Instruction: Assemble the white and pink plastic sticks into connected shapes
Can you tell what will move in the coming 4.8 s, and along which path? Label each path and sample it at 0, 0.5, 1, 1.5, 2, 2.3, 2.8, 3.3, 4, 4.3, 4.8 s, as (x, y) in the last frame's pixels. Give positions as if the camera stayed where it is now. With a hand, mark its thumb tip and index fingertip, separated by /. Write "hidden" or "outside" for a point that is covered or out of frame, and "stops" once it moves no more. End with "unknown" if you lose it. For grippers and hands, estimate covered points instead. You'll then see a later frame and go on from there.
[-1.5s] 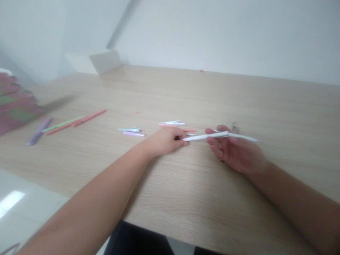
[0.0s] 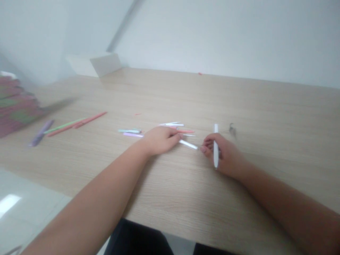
white pen with pointed tip: (216, 146) (209, 145) (211, 142) stops
white pen barrel: (185, 143) (179, 132) (181, 131) (182, 131) (181, 134) (180, 130) (180, 133) (182, 133) (185, 136) stops
thin white pen refill: hidden (186, 135) (182, 135) (189, 136) (210, 143) (211, 143) (208, 145) (203, 147) (205, 144) (211, 136) (212, 137)
thin white pen refill: (170, 123) hidden hidden hidden hidden hidden hidden (162, 115) (160, 113) stops
left hand: (183, 135)/(179, 141) (172, 124)/(169, 134) (173, 124)/(170, 134) (175, 124)/(171, 133) (176, 126)/(170, 132) (173, 123)/(169, 128) (165, 121)/(162, 123) (182, 136)/(181, 133) (182, 135)/(184, 136) stops
right hand: (202, 149)/(202, 144) (214, 143)/(204, 138) (192, 138)/(192, 140) (201, 138)/(202, 142) (218, 145)/(216, 145) (220, 144)/(217, 142) (217, 145)/(216, 144) (214, 150)/(211, 138) (216, 146)/(213, 145) (224, 140)/(223, 139) (225, 140)/(225, 139)

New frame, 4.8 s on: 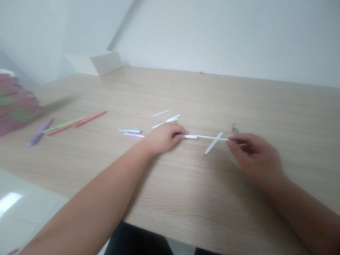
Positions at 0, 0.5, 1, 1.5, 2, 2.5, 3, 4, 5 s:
white pen barrel: (189, 137) (188, 138) (193, 141) (202, 150) (205, 154) (207, 154) (207, 154) (205, 153) (214, 159)
thin white pen refill: (215, 138) (215, 141) (213, 144) (221, 152) (225, 154) (228, 155) (229, 154) (231, 152) (230, 145)
white plastic stick: (164, 123) (164, 123) (164, 123) (164, 123) (164, 123) (164, 123) (164, 123) hidden (173, 121)
left hand: (184, 136)/(187, 136) (184, 138)/(187, 138) (188, 142)/(191, 142) (196, 150)/(196, 151) (199, 155)/(199, 156) (200, 152)/(200, 154) (201, 155)/(204, 154) (185, 119)/(180, 131) (171, 131)/(173, 129)
right hand: (228, 141)/(228, 140) (226, 143)/(225, 142) (219, 146)/(218, 146) (212, 153)/(210, 151) (210, 154)/(207, 154) (212, 156)/(209, 155) (213, 154)/(211, 154) (213, 152)/(213, 155) (220, 154)/(222, 133)

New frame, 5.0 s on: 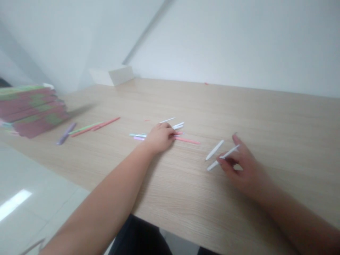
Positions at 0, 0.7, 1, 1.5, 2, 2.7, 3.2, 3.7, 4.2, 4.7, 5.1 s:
thin white pen refill: (229, 152) (223, 155) (224, 155) (224, 156) (225, 156) (221, 156) (215, 158) (213, 161) (212, 161) (212, 162) hidden
white pen barrel with grip: (178, 125) (176, 126) (177, 125) (179, 127) (184, 126) (190, 138) (194, 143) (194, 146) (194, 146) (196, 149) (199, 152)
left hand: (175, 137)/(177, 135) (169, 130)/(169, 128) (170, 125)/(170, 123) (176, 129)/(175, 129) (182, 124)/(180, 123) (195, 141)/(195, 138) (196, 146)/(197, 138) (195, 146)/(198, 141) (197, 147)/(197, 142) (198, 151)/(199, 148) (200, 155)/(202, 152)
right hand: (219, 160)/(221, 141) (217, 161)/(213, 161) (217, 161)/(213, 160) (218, 163)/(213, 161) (219, 166)/(214, 164) (220, 166)/(215, 167) (219, 167)/(221, 173) (217, 169)/(218, 175) (217, 169)/(222, 177) (215, 167)/(214, 172) (214, 164)/(213, 161)

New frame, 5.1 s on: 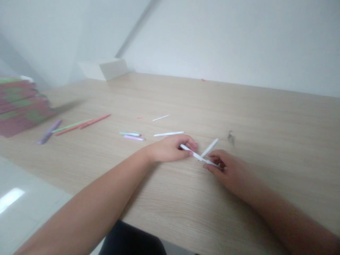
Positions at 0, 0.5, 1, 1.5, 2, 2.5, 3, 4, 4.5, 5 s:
white pen barrel: (214, 164) (216, 165) (217, 166) (216, 161) (214, 159) (215, 158) (219, 160) (237, 151) (253, 150) hidden
white pen barrel with grip: (192, 152) (195, 155) (195, 153) (196, 149) (200, 147) (199, 146) (199, 151) (205, 156) (205, 155) (201, 151)
left hand: (193, 155)/(195, 151) (197, 157)/(197, 154) (196, 155)/(196, 155) (199, 152)/(194, 142) (202, 147)/(200, 138) (197, 143)/(200, 137) (194, 153)/(198, 153) (200, 165)/(198, 164) (201, 164)/(196, 163) (200, 163)/(194, 160)
right hand: (207, 164)/(207, 160) (206, 164)/(212, 168) (210, 165)/(208, 163) (209, 161)/(205, 157) (209, 158)/(206, 155) (210, 157)/(208, 156) (213, 160)/(210, 156) (229, 157)/(251, 130) (239, 156)/(275, 128) unknown

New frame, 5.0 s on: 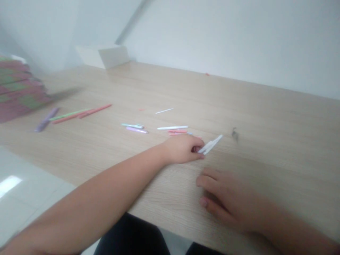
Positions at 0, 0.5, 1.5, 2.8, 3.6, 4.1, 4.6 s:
white pen barrel with grip: (206, 147) (206, 144) (203, 140) (197, 137) (200, 137) (200, 139) (201, 141)
left hand: (204, 158)/(198, 156) (204, 157)/(195, 155) (201, 153)/(194, 152) (197, 149)/(200, 144) (197, 146)/(202, 143) (195, 149)/(196, 148) (196, 150)/(196, 150)

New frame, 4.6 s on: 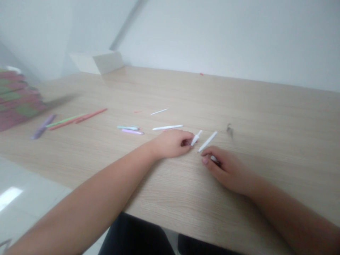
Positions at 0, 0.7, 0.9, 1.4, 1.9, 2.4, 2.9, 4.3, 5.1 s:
white pen barrel with grip: (196, 138) (204, 148) (204, 148) (205, 150) (204, 151) (201, 151) (203, 152) (204, 146) (204, 147)
left hand: (191, 147)/(191, 148) (191, 149)/(195, 151) (186, 147)/(193, 149) (185, 144)/(193, 143) (186, 141)/(187, 143) (186, 140)/(190, 140) (180, 140)/(184, 141) stops
right hand: (204, 159)/(203, 159) (209, 149)/(205, 146) (209, 150)/(207, 150) (211, 152)/(205, 148) (208, 154)/(203, 152) (209, 155)/(205, 154) (209, 157)/(206, 156) (211, 150)/(208, 153) (210, 151)/(208, 154)

